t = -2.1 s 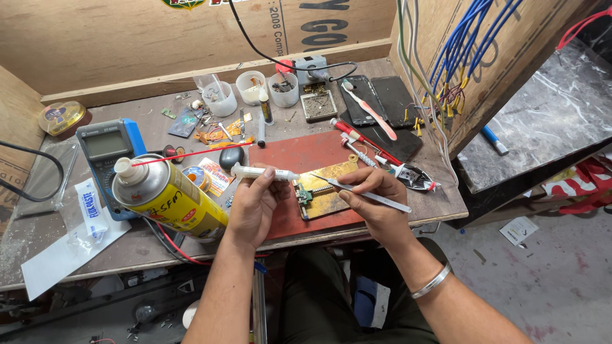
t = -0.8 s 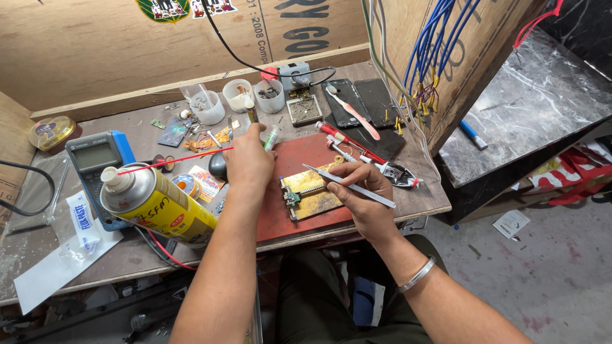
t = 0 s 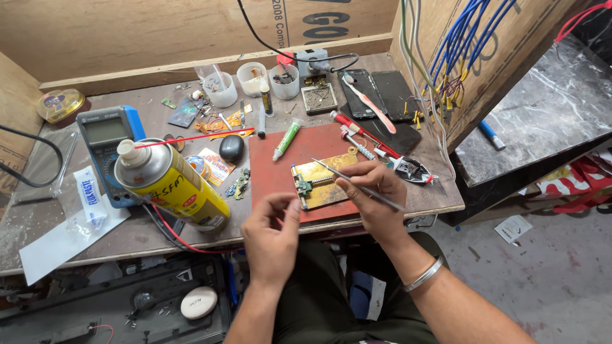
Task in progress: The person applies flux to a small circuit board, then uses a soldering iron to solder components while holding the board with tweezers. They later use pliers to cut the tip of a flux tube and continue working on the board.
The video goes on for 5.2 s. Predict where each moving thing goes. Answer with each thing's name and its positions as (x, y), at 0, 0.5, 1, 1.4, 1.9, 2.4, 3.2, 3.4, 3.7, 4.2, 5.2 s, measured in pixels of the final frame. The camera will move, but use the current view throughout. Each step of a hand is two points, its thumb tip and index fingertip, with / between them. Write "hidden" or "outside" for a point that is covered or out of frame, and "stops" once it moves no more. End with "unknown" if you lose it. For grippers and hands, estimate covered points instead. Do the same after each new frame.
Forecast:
metal tweezers: (361, 186) (338, 238) (331, 245) (325, 236) (317, 248) (314, 196) (309, 191) (310, 190) (310, 191) (301, 202) (298, 205)
left hand: (296, 202)/(294, 200) (315, 246)/(315, 219) (308, 243)/(312, 229) (304, 236)/(303, 222) (301, 244)/(298, 227) (257, 211)/(256, 206) (259, 197)/(256, 187) stops
right hand: (342, 183)/(353, 184) (322, 230)/(331, 230) (323, 250)/(328, 241) (320, 245)/(318, 232) (317, 249)/(310, 234) (323, 202)/(318, 191) (318, 194)/(315, 188) (316, 194)/(315, 186) (318, 197)/(315, 187) (304, 209)/(304, 199) (301, 213)/(298, 204)

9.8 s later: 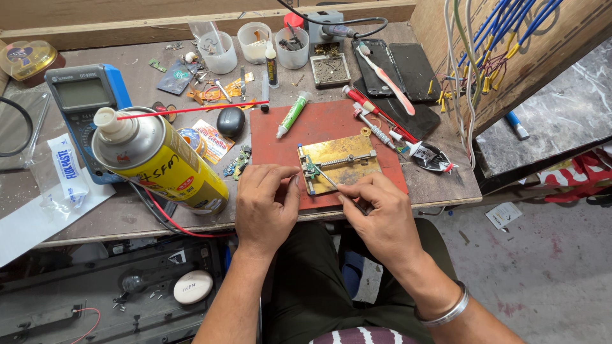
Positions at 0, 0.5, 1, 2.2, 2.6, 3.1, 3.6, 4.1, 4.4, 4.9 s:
metal tweezers: (341, 190) (341, 194) (345, 199) (339, 195) (338, 199) (338, 201) (340, 206) (336, 198) stops
right hand: (342, 197)/(341, 185) (342, 206)/(339, 193) (347, 210)/(345, 191) (339, 204)/(332, 188) (337, 208)/(329, 188) (340, 212)/(328, 189) (343, 221)/(334, 199) (333, 205)/(332, 187) (338, 209)/(338, 196) (336, 207)/(336, 194)

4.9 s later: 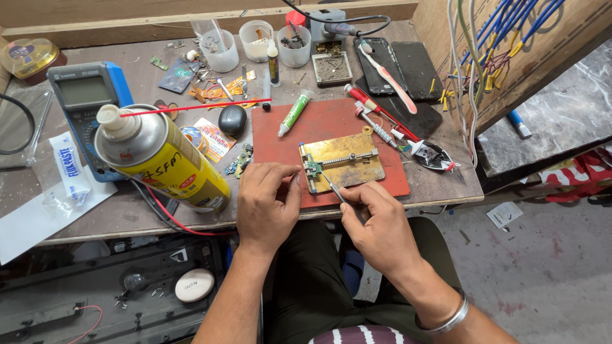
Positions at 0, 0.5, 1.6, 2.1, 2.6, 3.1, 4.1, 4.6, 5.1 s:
metal tweezers: (342, 199) (351, 207) (384, 279) (308, 243) (285, 162) (273, 161) (259, 176) (261, 174) (259, 167)
blue-grey soldering iron: (339, 28) (339, 28) (339, 28) (339, 28) (339, 28) (339, 28) (400, 132) (402, 143) (425, 141)
left hand: (298, 179)/(296, 170) (300, 181)/(300, 172) (362, 250)/(372, 238) (339, 213)/(334, 208) (319, 151)/(317, 148) (307, 152)/(307, 155) (296, 165)/(296, 167) (295, 165)/(296, 167) (295, 157)/(297, 162)
right hand: (342, 205)/(342, 192) (358, 213)/(351, 207) (376, 248)/(370, 245) (400, 230)/(395, 223) (419, 153)/(418, 149) (357, 79)/(372, 47) (385, 133)/(378, 120) (401, 132)/(379, 134) (395, 143)/(387, 126)

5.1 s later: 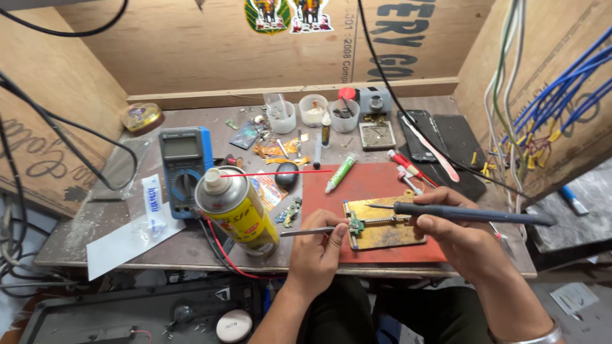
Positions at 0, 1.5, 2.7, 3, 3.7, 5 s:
metal tweezers: (314, 230) (324, 218) stops
blue-grey soldering iron: (464, 213) (443, 255) stops
left hand: (343, 225)/(344, 228) (353, 211)/(351, 211) stops
right hand: (430, 219)/(423, 204) (392, 228)/(403, 224) stops

